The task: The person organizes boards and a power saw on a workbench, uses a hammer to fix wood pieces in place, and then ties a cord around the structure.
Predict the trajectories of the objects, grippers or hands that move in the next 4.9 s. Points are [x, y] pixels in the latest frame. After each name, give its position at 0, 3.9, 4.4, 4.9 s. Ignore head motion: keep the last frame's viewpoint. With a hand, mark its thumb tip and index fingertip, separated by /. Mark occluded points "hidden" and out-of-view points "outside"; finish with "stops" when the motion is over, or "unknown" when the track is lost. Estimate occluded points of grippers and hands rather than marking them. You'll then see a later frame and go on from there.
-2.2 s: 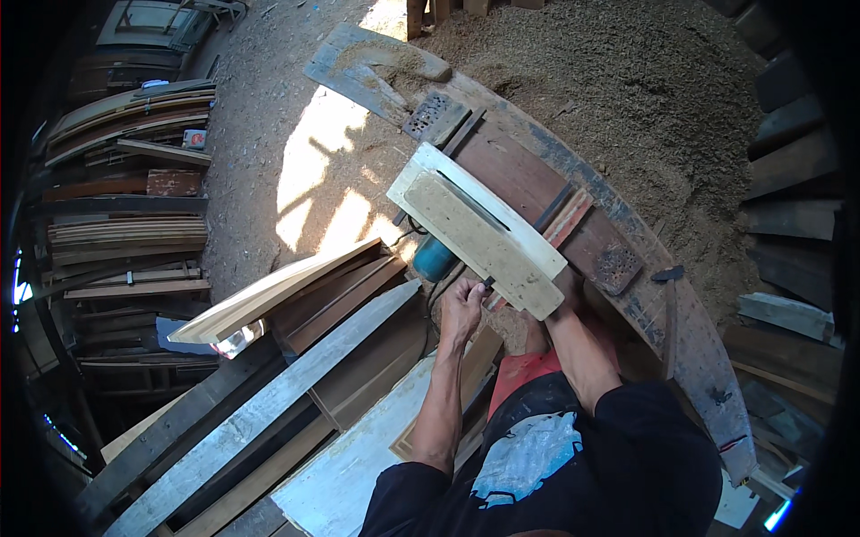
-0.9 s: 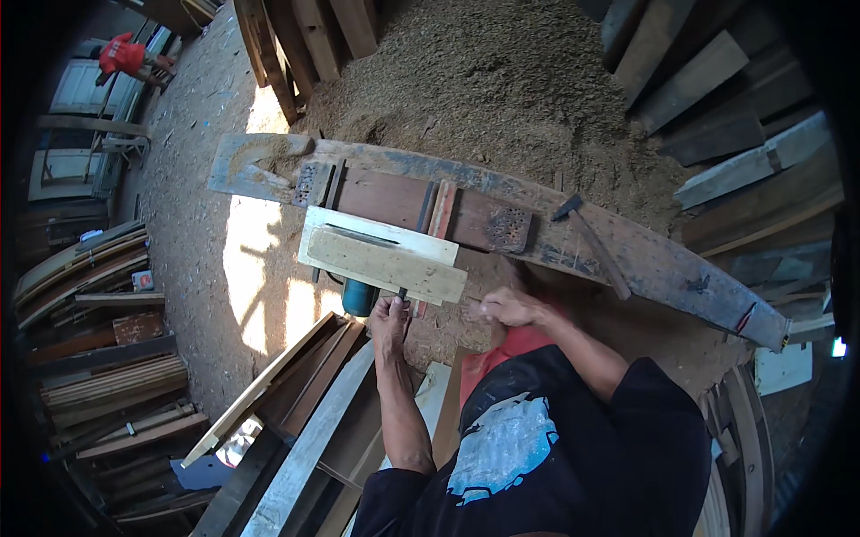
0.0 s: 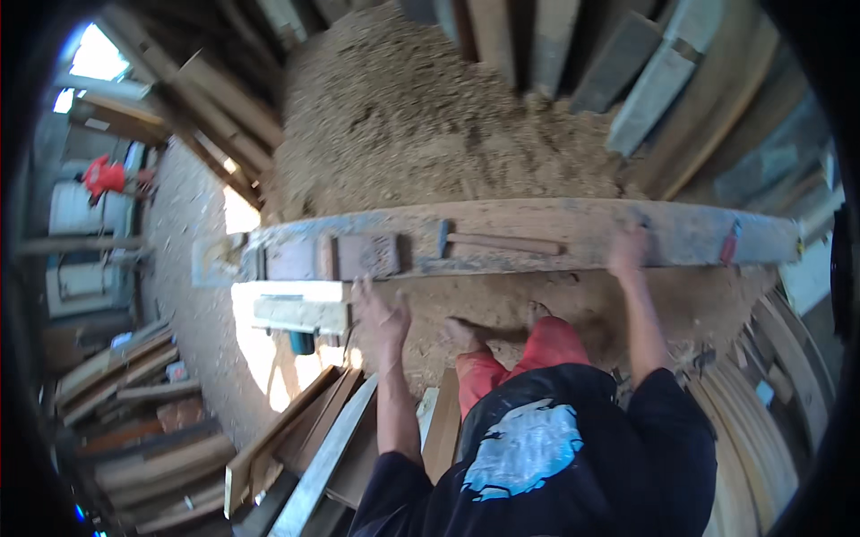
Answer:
dark rubber cord: [640, 220] [640, 220] [536, 266] [446, 301]
left hand: [397, 297]/[367, 281] [375, 267]/[360, 269] [384, 262]/[361, 264] [434, 304]/[425, 299]

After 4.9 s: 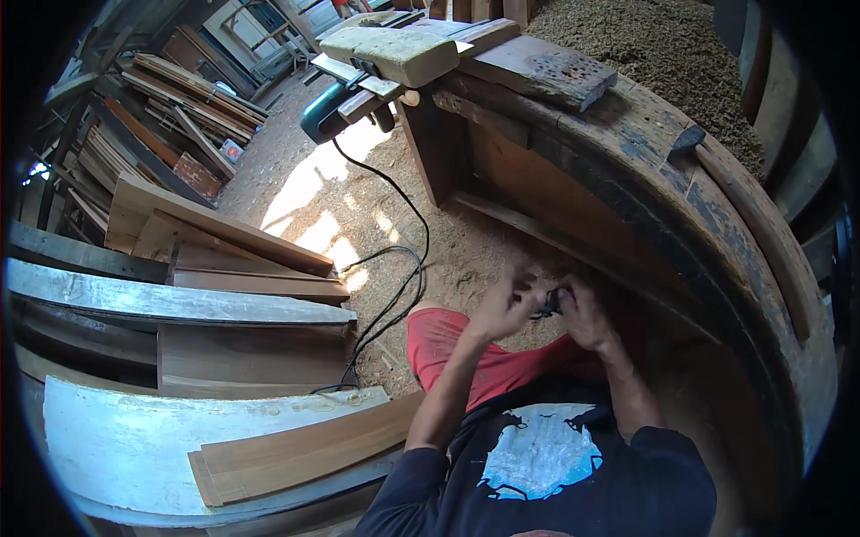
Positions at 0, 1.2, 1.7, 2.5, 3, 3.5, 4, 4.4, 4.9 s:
dark rubber cord: [550, 302] [516, 290] [506, 289] [504, 288] [523, 297] [503, 301] [514, 307] [513, 304] [505, 291]
left hand: [536, 285]/[528, 269] [503, 298]/[502, 289] [500, 295]/[504, 299] [498, 302]/[495, 304] [506, 305]/[502, 304] [502, 303]/[492, 298] [496, 299]/[490, 290] [494, 302]/[492, 293] [513, 307]/[511, 295]
right hand: [567, 291]/[567, 289] [527, 301]/[528, 297] [530, 292]/[535, 288] [517, 301]/[521, 301] [526, 294]/[525, 298] [516, 311]/[515, 301] [522, 303]/[522, 298] [523, 296]/[525, 293] [530, 285]/[529, 287]

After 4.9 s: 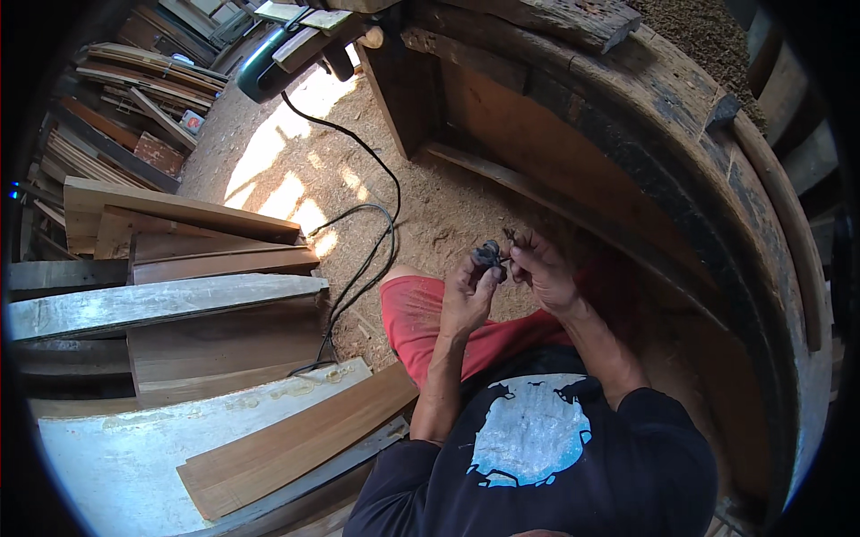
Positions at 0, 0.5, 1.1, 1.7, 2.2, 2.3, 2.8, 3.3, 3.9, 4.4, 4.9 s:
dark rubber cord: [489, 256] [486, 258] [496, 269] [495, 267] [498, 268] [498, 265] [498, 263] [487, 265] [518, 255] [539, 262] [536, 250]
left hand: [499, 273]/[496, 260] [480, 264]/[480, 258] [499, 275]/[493, 266] [497, 276]/[491, 267] [491, 278]/[484, 265] [482, 277]/[476, 264] [485, 269]/[485, 264] [455, 268]/[453, 264] [497, 243]/[492, 211] [527, 254]/[526, 237] [517, 231]/[514, 222]
right hand: [518, 249]/[516, 251] [539, 244]/[536, 229] [511, 272]/[510, 257] [514, 277]/[515, 271] [522, 263]/[520, 257] [523, 263]/[520, 256] [526, 263]/[522, 253] [558, 218]/[549, 203] [529, 236]/[523, 227] [545, 242]/[537, 237] [528, 238]/[526, 234]

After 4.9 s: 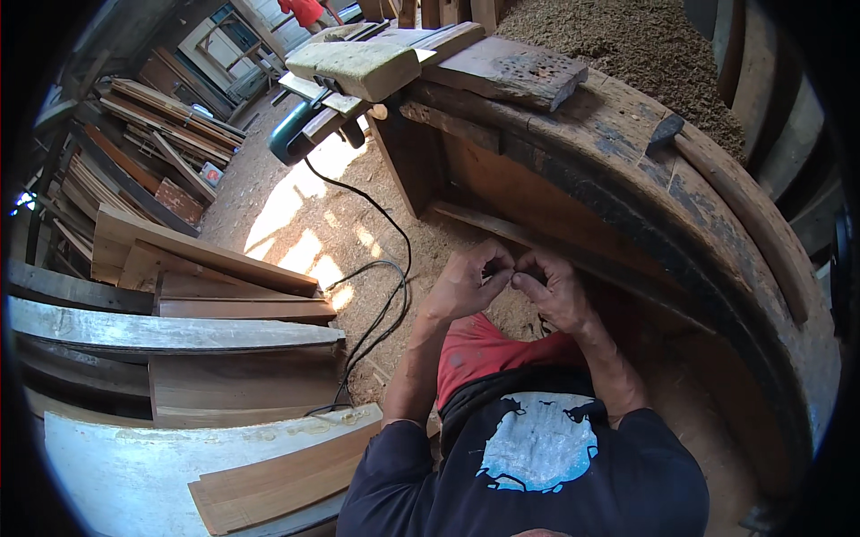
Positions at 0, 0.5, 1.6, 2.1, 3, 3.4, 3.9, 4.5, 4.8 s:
dark rubber cord: [527, 289] [485, 230] [462, 237] [440, 216] [448, 228] [443, 212] [444, 229] [433, 216] [422, 229]
left hand: [509, 274]/[506, 266] [406, 126]/[389, 125] [366, 115]/[366, 100] [369, 129]/[370, 109] [379, 109]/[380, 92] [389, 111]/[392, 104] [382, 150]/[386, 140] [416, 162]/[416, 151] [414, 155]/[415, 149]
right hand: [519, 279]/[518, 275] [501, 235]/[500, 231] [401, 108]/[405, 100] [396, 102]/[400, 93] [404, 111]/[393, 93] [404, 107]/[400, 94] [420, 128]/[418, 120] [413, 142]/[413, 135] [415, 142]/[413, 140]

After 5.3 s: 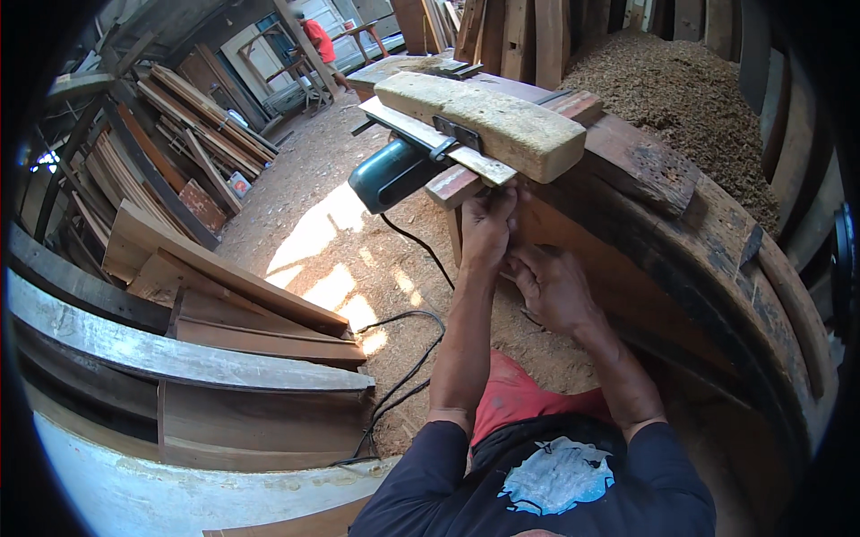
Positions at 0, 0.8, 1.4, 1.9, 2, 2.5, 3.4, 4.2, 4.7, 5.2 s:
dark rubber cord: [519, 275] [507, 309] [508, 247] [520, 305] [520, 304] [503, 277] [522, 221] [523, 219] [541, 221] [530, 219]
left hand: [513, 189]/[517, 182] [495, 200]/[500, 196] [498, 202]/[494, 190] [512, 205]/[504, 186] [508, 203]/[500, 187] [485, 211]/[493, 217] [498, 171]/[497, 165] [497, 201]/[503, 194] [566, 213]/[569, 205] [511, 176]/[516, 174]
right hand: [519, 262]/[522, 259] [514, 194]/[517, 167] [515, 203]/[519, 192] [533, 184]/[528, 189] [546, 170]/[539, 177] [555, 168]/[543, 166] [540, 239]/[527, 242] [560, 272]/[550, 271] [559, 262]/[561, 280] [548, 261]/[562, 279]

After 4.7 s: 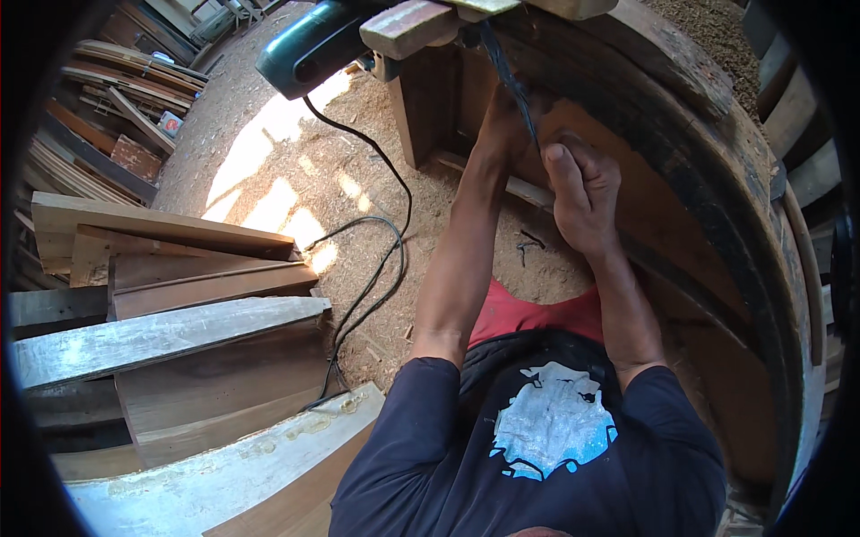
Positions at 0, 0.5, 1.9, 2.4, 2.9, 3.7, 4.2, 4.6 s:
dark rubber cord: [517, 101] [507, 95] [516, 83] [514, 82] [515, 86] [512, 100] [504, 105] [516, 170]
left hand: [546, 96]/[548, 88] [479, 40]/[486, 39] [544, 103]/[552, 101] [556, 103]/[557, 103] [548, 103]/[542, 97] [519, 99]/[519, 88] [543, 109]/[538, 104] [537, 110]/[528, 103]
right hand: [550, 151]/[550, 175] [533, 149]/[550, 174] [567, 60]/[562, 61] [575, 70]/[569, 70] [563, 70]/[556, 71] [566, 95]/[557, 95] [545, 93]/[538, 95] [532, 124]/[531, 125]

